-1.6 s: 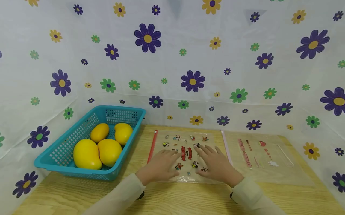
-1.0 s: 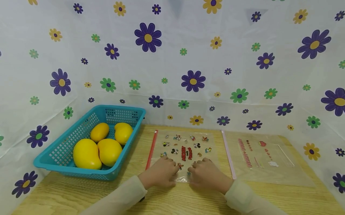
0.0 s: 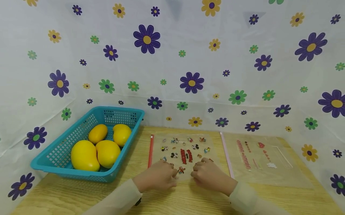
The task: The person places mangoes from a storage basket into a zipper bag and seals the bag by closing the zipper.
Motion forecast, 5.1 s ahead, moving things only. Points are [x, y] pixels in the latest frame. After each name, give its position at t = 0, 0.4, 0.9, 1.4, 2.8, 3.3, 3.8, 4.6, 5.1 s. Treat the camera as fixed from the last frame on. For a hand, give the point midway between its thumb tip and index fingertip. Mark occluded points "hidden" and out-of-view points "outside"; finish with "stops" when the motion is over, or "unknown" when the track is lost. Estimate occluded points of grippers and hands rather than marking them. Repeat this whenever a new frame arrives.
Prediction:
clear cartoon-print bag with red zipper: [186, 156] [188, 154] [193, 155] [193, 158] [194, 158] [195, 158] [184, 157] stops
left hand: [170, 177] [168, 175] [165, 169] [169, 173] [161, 171] [161, 168] [161, 171] [175, 170] [177, 174]
right hand: [189, 172] [195, 162] [202, 156] [205, 158] [189, 172] [192, 170] [198, 173] stops

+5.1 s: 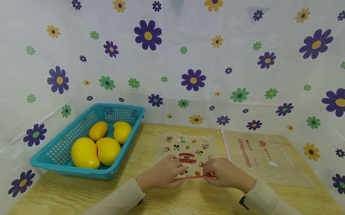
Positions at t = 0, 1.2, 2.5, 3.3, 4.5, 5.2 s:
clear cartoon-print bag with red zipper: [187, 156] [192, 155] [200, 158] [205, 162] [209, 165] [213, 174]
left hand: [177, 172] [177, 159] [177, 154] [175, 150] [169, 152] [174, 148]
right hand: [197, 173] [197, 162] [191, 164] [188, 158] [189, 155] [187, 157]

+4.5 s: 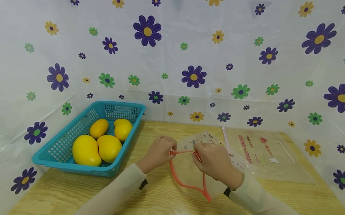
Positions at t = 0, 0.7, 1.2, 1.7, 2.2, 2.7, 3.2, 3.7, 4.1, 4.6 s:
clear cartoon-print bag with red zipper: [209, 162] [213, 171] [216, 171] [217, 167] [216, 165] [218, 166] stops
left hand: [169, 149] [175, 145] [176, 142] [170, 158] [168, 161] [173, 157] [173, 149] [162, 141] [148, 128] [132, 119]
right hand: [190, 152] [188, 154] [189, 153] [192, 146] [196, 145] [193, 146] stops

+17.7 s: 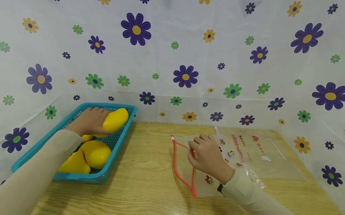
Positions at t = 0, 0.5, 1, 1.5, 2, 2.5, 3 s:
yellow mango: [114, 121] [118, 119] [131, 129] [144, 141] [150, 149] [157, 152] [163, 155]
left hand: [110, 121] [113, 120] [126, 130] [137, 141] [143, 149] [148, 152] [154, 155]

